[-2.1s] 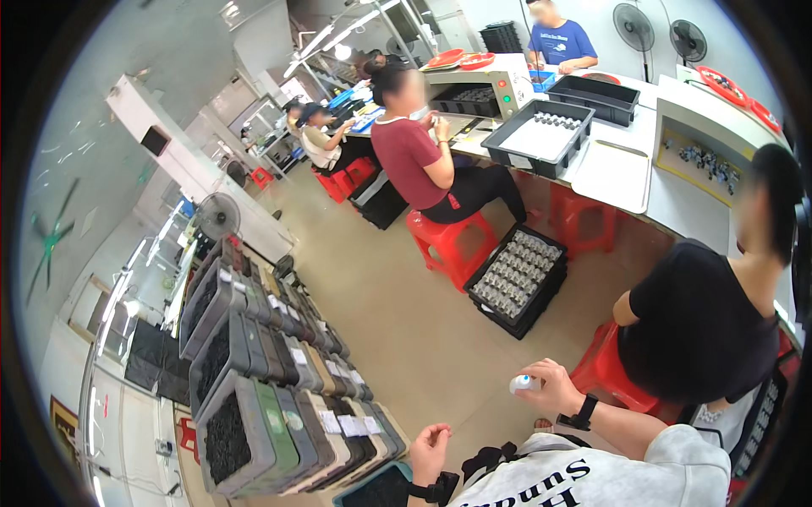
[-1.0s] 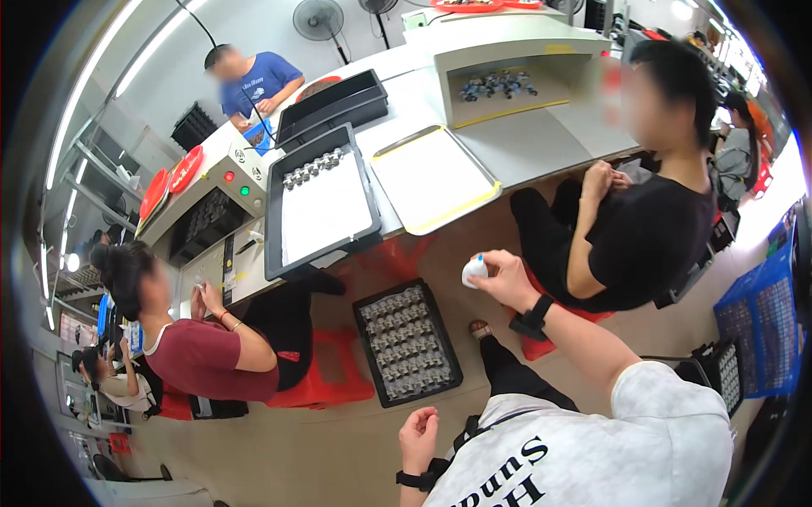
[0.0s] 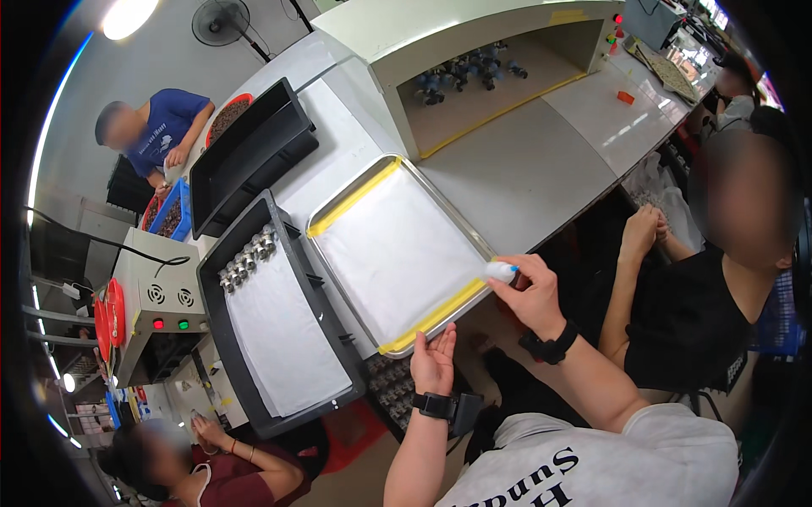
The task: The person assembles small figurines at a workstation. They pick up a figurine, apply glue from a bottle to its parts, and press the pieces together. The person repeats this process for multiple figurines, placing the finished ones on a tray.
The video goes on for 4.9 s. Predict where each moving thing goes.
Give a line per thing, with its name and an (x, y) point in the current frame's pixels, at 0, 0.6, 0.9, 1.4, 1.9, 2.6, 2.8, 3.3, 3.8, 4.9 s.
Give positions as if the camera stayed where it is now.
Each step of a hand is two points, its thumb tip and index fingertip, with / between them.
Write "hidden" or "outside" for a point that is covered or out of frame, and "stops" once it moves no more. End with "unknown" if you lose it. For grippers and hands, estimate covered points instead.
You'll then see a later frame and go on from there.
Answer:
white glue bottle with blue tip: (501, 271) (479, 246) (476, 240) stops
paper-lined metal tray with yellow tape: (400, 256) (361, 208) stops
blue-haired figurine: hidden hidden hidden hidden hidden (462, 346) (442, 379) (438, 342) (437, 323) (440, 320)
left hand: (415, 331)/(434, 322) (358, 279)/(373, 272) (384, 305)/(387, 299) (442, 375)/(442, 366) (441, 375)/(441, 369) (474, 371)/(471, 353) (455, 393)/(454, 378) (440, 353)/(443, 346) (431, 330)/(434, 328) (434, 328)/(432, 334)
right hand: (494, 280)/(501, 261) (474, 256)/(479, 242) (474, 255)/(478, 228) (482, 129)/(491, 104) (503, 97)/(502, 89) (478, 362)/(471, 349) (463, 385)/(453, 377) (438, 345)/(432, 326) (434, 319)/(434, 305) (456, 305)/(464, 300)

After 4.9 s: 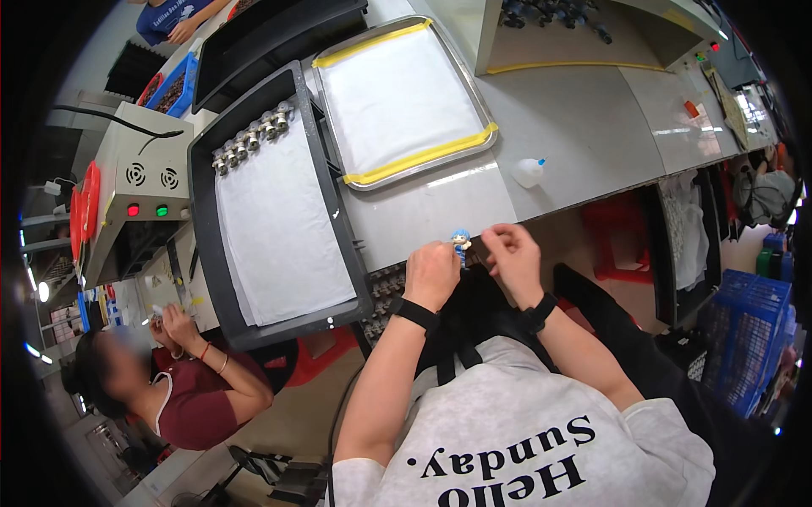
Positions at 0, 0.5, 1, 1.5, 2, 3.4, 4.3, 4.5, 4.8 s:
white glue bottle with blue tip: (529, 172) (530, 170) (530, 213) (518, 234) (511, 232) (504, 241) (534, 147) stops
left hand: (453, 253)/(448, 259) (454, 252)/(447, 260) (453, 250)/(446, 256) (455, 251)/(446, 258) (455, 250)/(446, 257) (455, 251)/(446, 258) (455, 256)/(450, 255) (462, 255)/(461, 249) (467, 256)/(467, 246)
right hand: (484, 235)/(490, 232) (513, 181)/(523, 162) (518, 228)/(519, 199) (515, 250)/(509, 225) (511, 245)/(506, 222) (510, 253)/(504, 232) (553, 175)/(574, 150) (503, 241)/(502, 196) (490, 244)/(478, 224)

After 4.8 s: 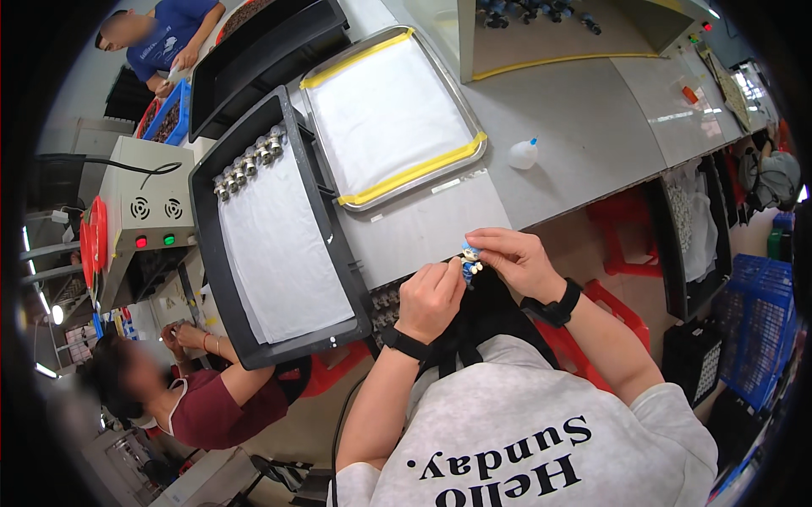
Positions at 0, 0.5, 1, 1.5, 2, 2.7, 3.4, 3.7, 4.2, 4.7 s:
right hand: (484, 256)/(470, 238) (484, 275)/(474, 246) (483, 280)/(479, 251) (481, 274)/(475, 244) (481, 275)/(475, 247) (480, 276)/(473, 248) (477, 275)/(470, 247) (474, 275)/(466, 249) (475, 271)/(466, 244) (473, 267)/(462, 231)

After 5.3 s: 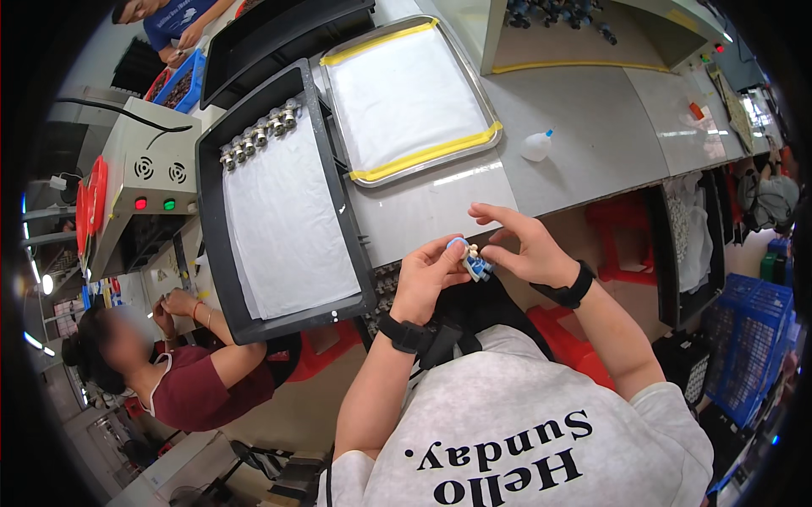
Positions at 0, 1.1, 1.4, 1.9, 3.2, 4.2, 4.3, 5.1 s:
white glue bottle with blue tip: (535, 147) (535, 147) (535, 147) (535, 147) (495, 257) (492, 264) stops
blue-haired figurine: (471, 259) (475, 252) (470, 252) (459, 248) (435, 228) stops
left hand: (460, 244)/(463, 238) (450, 244)/(467, 243) (443, 244)/(471, 242) (426, 243)/(461, 236) (404, 237)/(431, 218) (412, 241)/(427, 227) stops
right hand: (490, 250)/(474, 205) (493, 262)/(482, 239) (491, 261)/(479, 233) (524, 159)/(557, 127) (494, 273)/(491, 245) (489, 277)/(489, 256) stops

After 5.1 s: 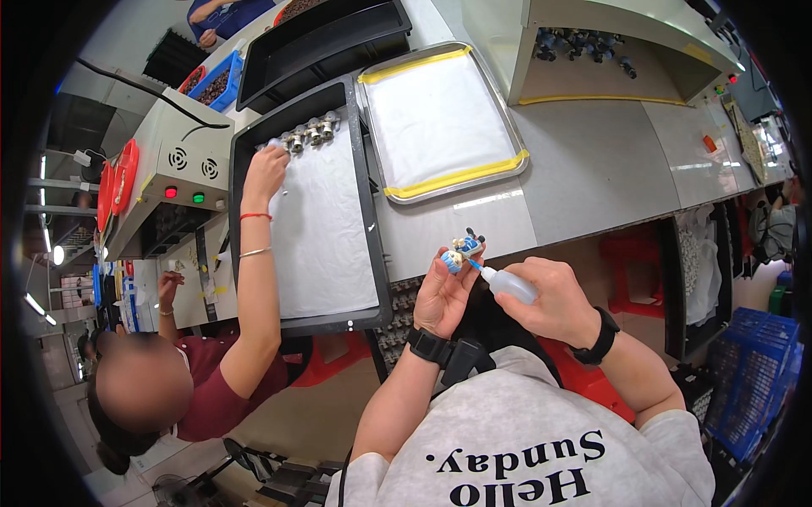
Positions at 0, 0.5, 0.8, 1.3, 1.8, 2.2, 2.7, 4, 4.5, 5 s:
white glue bottle with blue tip: (510, 284) (513, 283) (548, 227) (572, 184) stops
blue-haired figurine: (462, 251) (461, 252) (462, 252) (471, 257) (489, 267) (491, 271) (489, 272) (516, 264) (512, 242) (525, 244)
left hand: (434, 258)/(454, 248) (433, 258)/(459, 243) (430, 256)/(463, 243) (439, 256)/(465, 248) (460, 261)/(482, 257) (468, 268)/(479, 257) (469, 270)/(475, 256) (502, 271)/(501, 245) (527, 257)/(494, 223) (534, 260)/(503, 227)
right hand: (505, 297)/(506, 280) (508, 296)/(507, 275) (540, 235)/(543, 213) (567, 192)/(578, 175) (504, 283)/(498, 253) (502, 290)/(499, 263) (498, 290)/(496, 262) (523, 287)/(526, 260) (534, 270)/(523, 245) (544, 254)/(527, 232)

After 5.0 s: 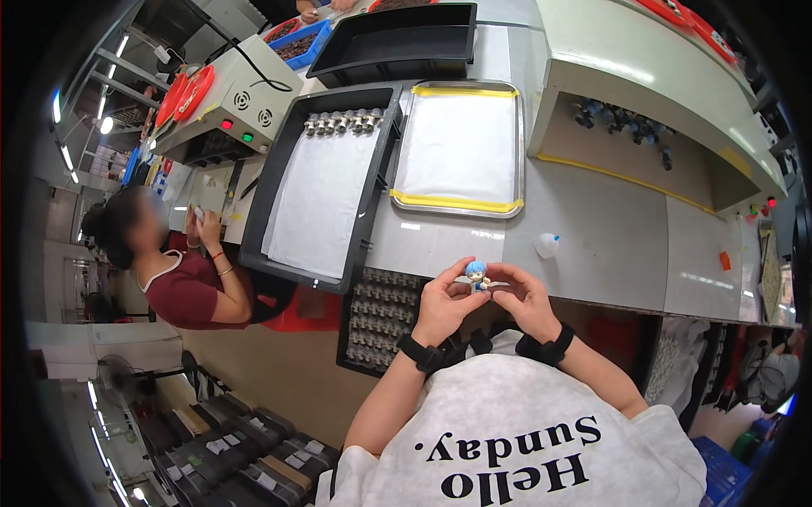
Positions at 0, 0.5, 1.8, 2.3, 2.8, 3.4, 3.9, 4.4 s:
blue-haired figurine: (478, 278) (482, 282) (401, 232) (411, 229) stops
blue-haired figurine: hidden hidden hidden hidden hidden (623, 247) (510, 282) (498, 297)
left hand: (485, 296)/(472, 258) (485, 303)/(479, 260) (403, 245)/(388, 228) (402, 325)/(390, 306) (431, 335)/(423, 320) (527, 287)/(534, 274) (502, 292)/(505, 281) (487, 301)/(493, 296)
right hand: (495, 294)/(487, 269) (499, 283)/(490, 270) (598, 183)/(599, 177) (611, 102)/(617, 100) (610, 99)/(616, 98) (609, 265)/(631, 252) (517, 298)/(529, 271) (502, 302)/(505, 276)

